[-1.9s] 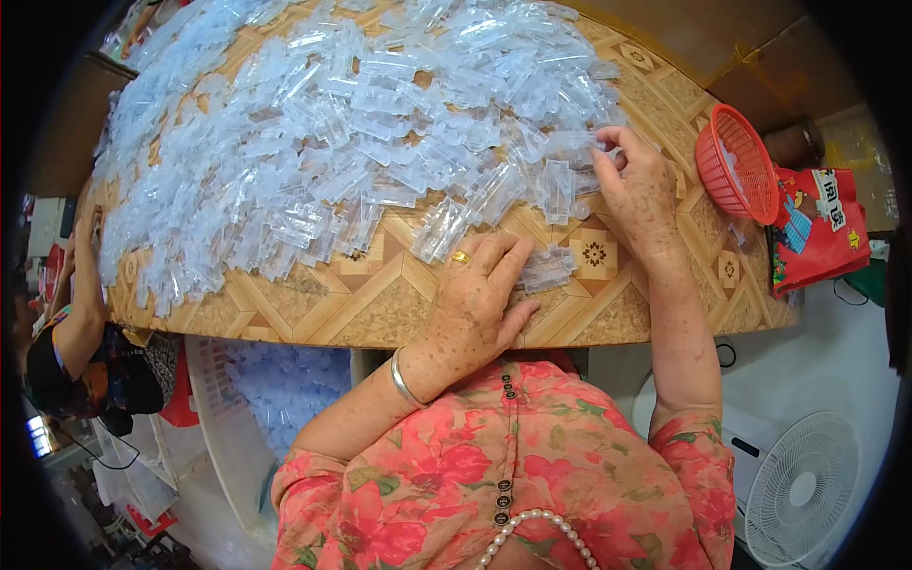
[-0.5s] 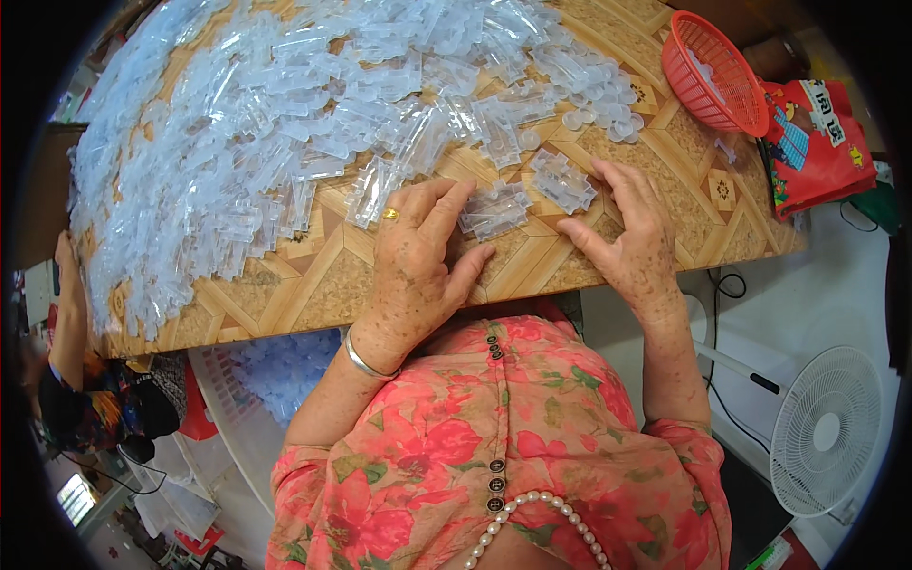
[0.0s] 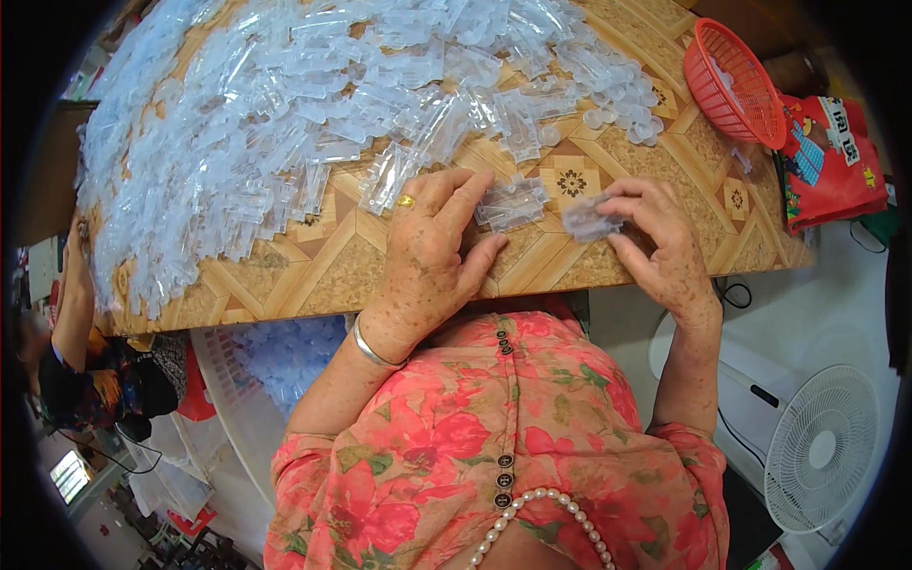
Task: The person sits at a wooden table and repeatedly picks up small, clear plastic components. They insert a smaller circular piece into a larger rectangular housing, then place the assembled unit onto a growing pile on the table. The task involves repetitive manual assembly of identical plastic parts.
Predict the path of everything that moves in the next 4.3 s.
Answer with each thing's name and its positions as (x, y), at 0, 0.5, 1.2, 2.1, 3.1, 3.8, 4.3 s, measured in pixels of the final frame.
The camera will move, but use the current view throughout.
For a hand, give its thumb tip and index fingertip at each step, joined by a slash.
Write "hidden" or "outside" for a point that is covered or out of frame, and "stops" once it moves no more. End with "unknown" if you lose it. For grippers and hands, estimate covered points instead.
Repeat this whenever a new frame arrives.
stack of clear plastic strips: (510, 204) (510, 203) (521, 197) (521, 199) (532, 204) stops
small bunch of clear plastic strips: (591, 217) (573, 223) (537, 194) (539, 205) hidden hidden hidden
left hand: (495, 240)/(489, 174) (498, 236)/(491, 185) (506, 225)/(494, 190) (486, 194)/(499, 151) (501, 210)/(519, 158) (509, 220)/(525, 164) (508, 213)/(524, 161)
right hand: (618, 242)/(606, 203) (587, 243)/(602, 199) (530, 241)/(549, 207) (523, 240)/(554, 148) (515, 245)/(547, 150) stops

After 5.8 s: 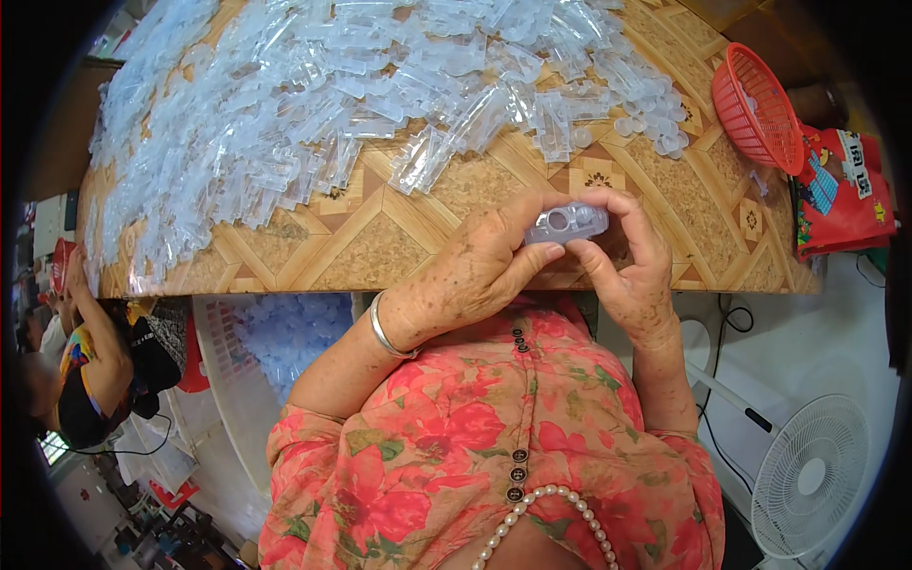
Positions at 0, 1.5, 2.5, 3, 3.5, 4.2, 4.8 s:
stack of clear plastic strips: (566, 222) (545, 215) (544, 220) (551, 213) (551, 215) (554, 228) (553, 224)
small round plastic cap: hidden (620, 205) (551, 214) hidden hidden hidden hidden
left hand: (554, 249)/(571, 201) (529, 234)/(530, 197) (536, 239)/(541, 196) (537, 234)/(542, 191) (538, 231)/(537, 190) (548, 233)/(555, 208) (547, 228)/(557, 208)
right hand: (566, 247)/(586, 194) (624, 209)/(625, 193) (555, 233)/(556, 205) (555, 228)/(556, 195) (567, 219)/(567, 197) (550, 223)/(558, 220) (552, 224)/(558, 212)

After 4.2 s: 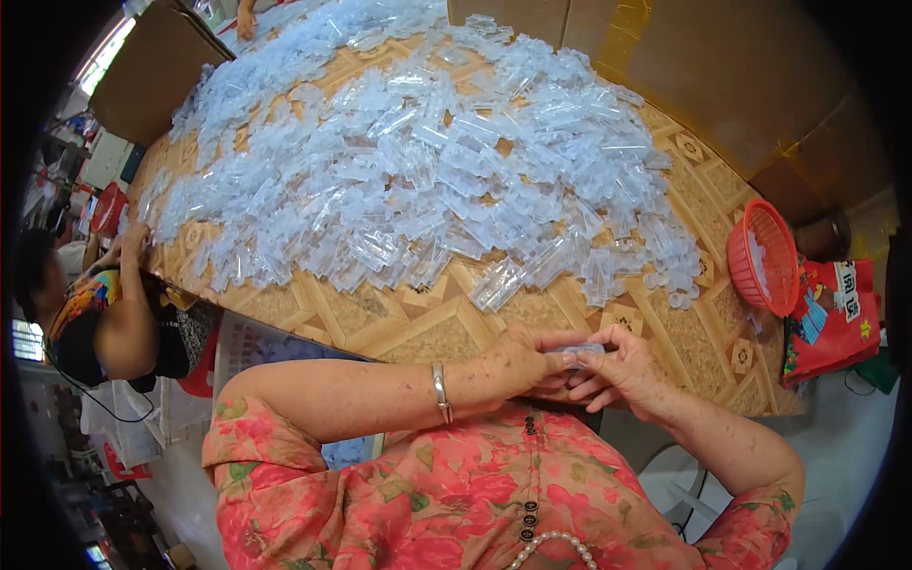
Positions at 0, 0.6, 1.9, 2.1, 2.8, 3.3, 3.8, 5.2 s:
stack of clear plastic strips: hidden hidden (595, 322) (599, 323) (577, 334) (575, 334) (576, 332) (568, 324)
small bunch of clear plastic strips: hidden hidden (623, 258) (623, 258) (592, 272) (571, 268) (596, 278) (651, 344)
left hand: (577, 359)/(585, 338) (577, 355)/(587, 339) (566, 361)/(579, 317) (572, 371)/(590, 327) (560, 361)/(559, 340) (557, 361)/(561, 341) (554, 355)/(563, 332) (552, 343)/(553, 322)
right hand: (579, 351)/(585, 348) (581, 352)/(586, 342) (590, 353)/(610, 328) (617, 319)/(627, 296) (603, 291)/(606, 262) (586, 288)/(594, 252) (615, 294)/(619, 274) (660, 356)/(661, 323)

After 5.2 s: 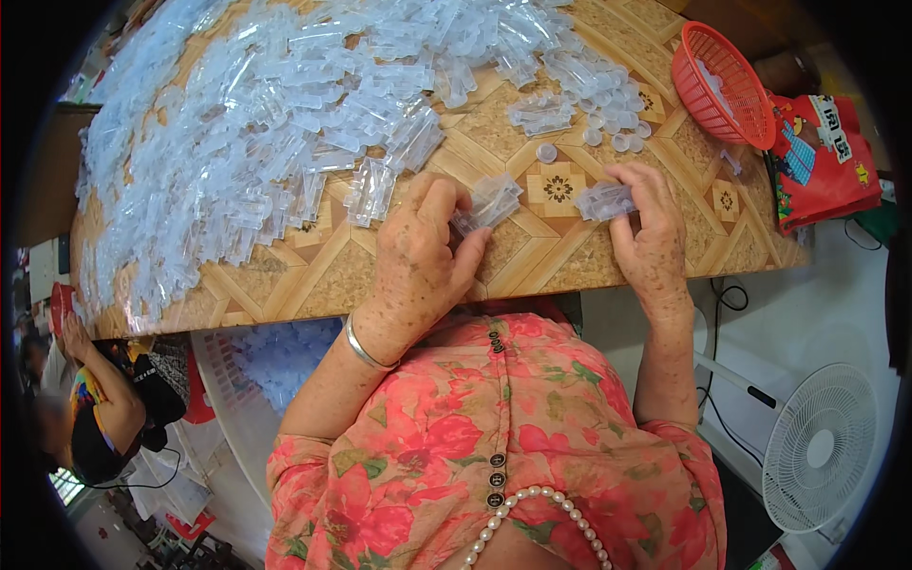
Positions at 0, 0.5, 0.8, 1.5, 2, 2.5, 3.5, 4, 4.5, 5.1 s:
stack of clear plastic strips: (486, 204) (487, 217) (503, 199) (509, 215) (510, 216) (509, 217) (512, 215) (521, 218) (510, 215) (508, 215)
small bunch of clear plastic strips: (604, 201) (591, 204) (549, 206) hidden hidden hidden hidden hidden hidden hidden
small round plastic cap: (547, 152) (547, 152) (547, 152) (547, 152) (547, 152) (547, 152) (547, 152) (547, 152) (547, 152) (552, 191)
left hand: (476, 232)/(465, 207) (469, 210)/(467, 201) (479, 203)/(474, 191) (484, 206)/(510, 175) (483, 204)/(508, 170) (487, 207)/(506, 163) (500, 213)/(512, 163) (509, 241)/(523, 189) (495, 235)/(503, 193) (497, 233)/(499, 188)
right hand: (621, 213)/(609, 173) (574, 229)/(601, 167) (532, 232)/(556, 158) (513, 246)/(524, 169) (507, 253)/(531, 166) (499, 255)/(525, 170) (496, 254)/(533, 171) (524, 244)/(534, 187) (534, 228)/(535, 185) (546, 204)/(553, 178)

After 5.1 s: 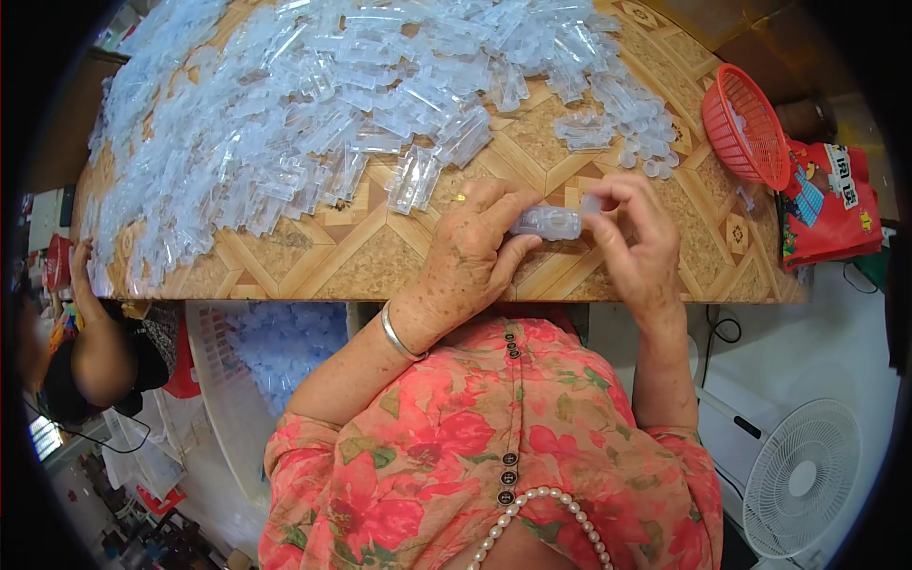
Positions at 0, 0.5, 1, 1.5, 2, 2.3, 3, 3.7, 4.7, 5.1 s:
small round plastic cap: (590, 205) (559, 216) (558, 222) hidden hidden hidden hidden hidden hidden hidden
stack of clear plastic strips: (584, 131) (584, 131) (584, 131) (584, 131) (584, 131) (584, 131) (584, 131) (565, 178) (561, 207) (557, 206)
small bunch of clear plastic strips: hidden hidden hidden hidden hidden hidden hidden hidden (582, 82) (617, 167)
left hand: (531, 238)/(541, 195) (532, 239)/(539, 203) (529, 239)/(529, 185) (550, 223)/(558, 210) (544, 223)/(556, 212) (548, 214)/(559, 205) (274, 332)/(261, 303) (539, 222)/(545, 168) (548, 238)/(557, 182) (543, 236)/(554, 183)
right hand: (582, 217)/(592, 194) (552, 234)/(564, 209) (589, 220)/(596, 180) (562, 207)/(555, 216) (555, 210)/(557, 222) (559, 203)/(556, 216) (556, 209)/(544, 205) (585, 194)/(588, 179) (574, 95)/(596, 84) (640, 190)/(643, 177)

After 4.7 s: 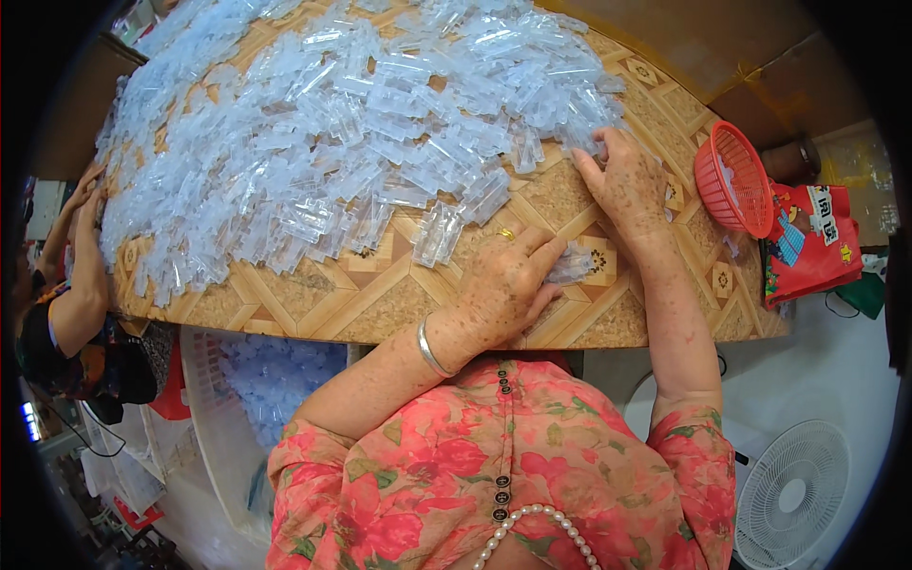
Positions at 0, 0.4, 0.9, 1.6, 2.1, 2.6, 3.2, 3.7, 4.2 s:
stack of clear plastic strips: (567, 264) (564, 262) (559, 257) (556, 255) (541, 227) (541, 229) (591, 277) (588, 283) (589, 295)
small bunch of clear plastic strips: (587, 142) (616, 224) (613, 269) (596, 285) (603, 281) (597, 278) hidden hidden hidden
left hand: (552, 290)/(564, 240) (548, 288)/(562, 242) (540, 280)/(552, 234) (543, 286)/(548, 235) (534, 255)/(526, 212) (547, 257)/(527, 211) (568, 267)/(575, 242) (576, 289)/(589, 236) (577, 308)/(596, 256)
right hand: (580, 155)/(599, 144) (635, 245)/(638, 234) (630, 279)/(644, 259) (594, 295)/(621, 263) (589, 323)/(598, 311) (580, 303)/(618, 247) (561, 312)/(615, 245) (561, 311)/(612, 243) (561, 319)/(613, 259)

